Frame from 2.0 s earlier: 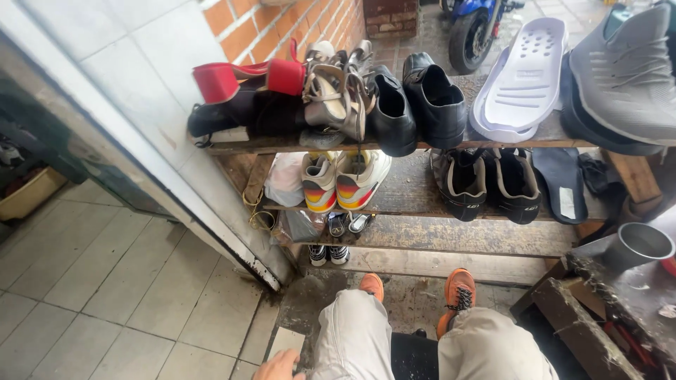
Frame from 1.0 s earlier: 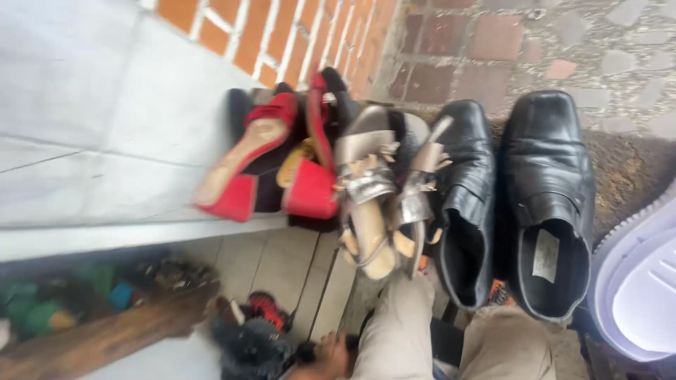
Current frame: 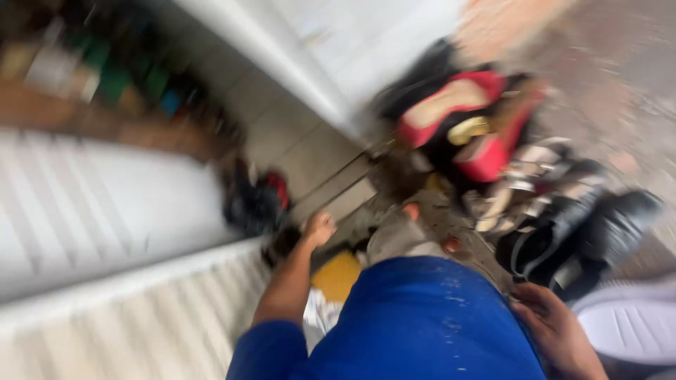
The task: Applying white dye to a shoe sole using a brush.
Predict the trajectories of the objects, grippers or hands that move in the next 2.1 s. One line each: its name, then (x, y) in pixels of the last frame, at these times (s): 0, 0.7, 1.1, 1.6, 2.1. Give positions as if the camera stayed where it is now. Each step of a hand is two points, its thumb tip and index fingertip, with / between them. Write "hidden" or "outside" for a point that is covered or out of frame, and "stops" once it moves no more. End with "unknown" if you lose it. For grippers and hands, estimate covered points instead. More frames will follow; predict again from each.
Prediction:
left hand: (336, 227)/(328, 228) (346, 349)/(349, 354) (303, 263)/(301, 258) (193, 169)/(187, 177) (183, 97)/(185, 93)
right hand: (515, 307)/(515, 291) (454, 275)/(446, 257) (292, 206)/(292, 195) (227, 119)/(230, 109) (196, 27)/(203, 18)

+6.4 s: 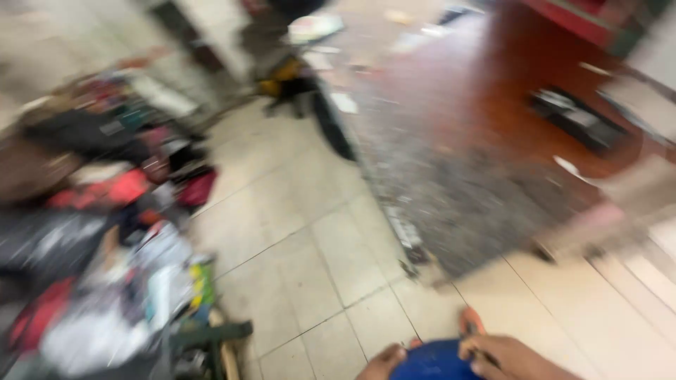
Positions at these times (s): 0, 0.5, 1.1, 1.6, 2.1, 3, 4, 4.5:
left hand: (404, 350)/(404, 361) (386, 376)/(372, 349) outside/(461, 368) (544, 369)/(536, 374) (628, 293)/(635, 287) outside outside outside
right hand: (479, 370)/(470, 369) outside outside outside outside outside unknown

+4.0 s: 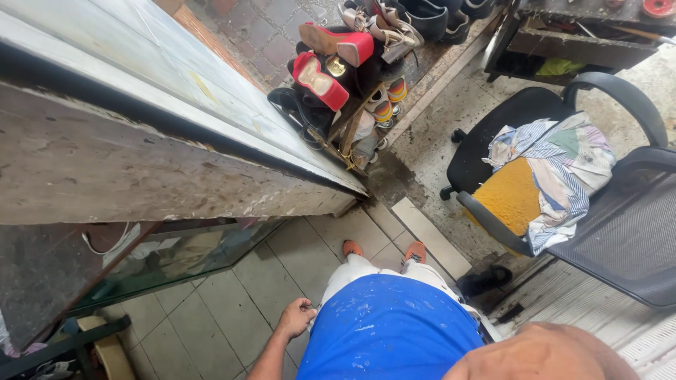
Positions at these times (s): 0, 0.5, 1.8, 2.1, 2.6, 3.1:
left hand: (315, 310)/(311, 306) (314, 315)/(311, 311) (381, 297)/(379, 264) (404, 311)/(401, 296) (416, 285)/(418, 287) (407, 263)/(409, 268)

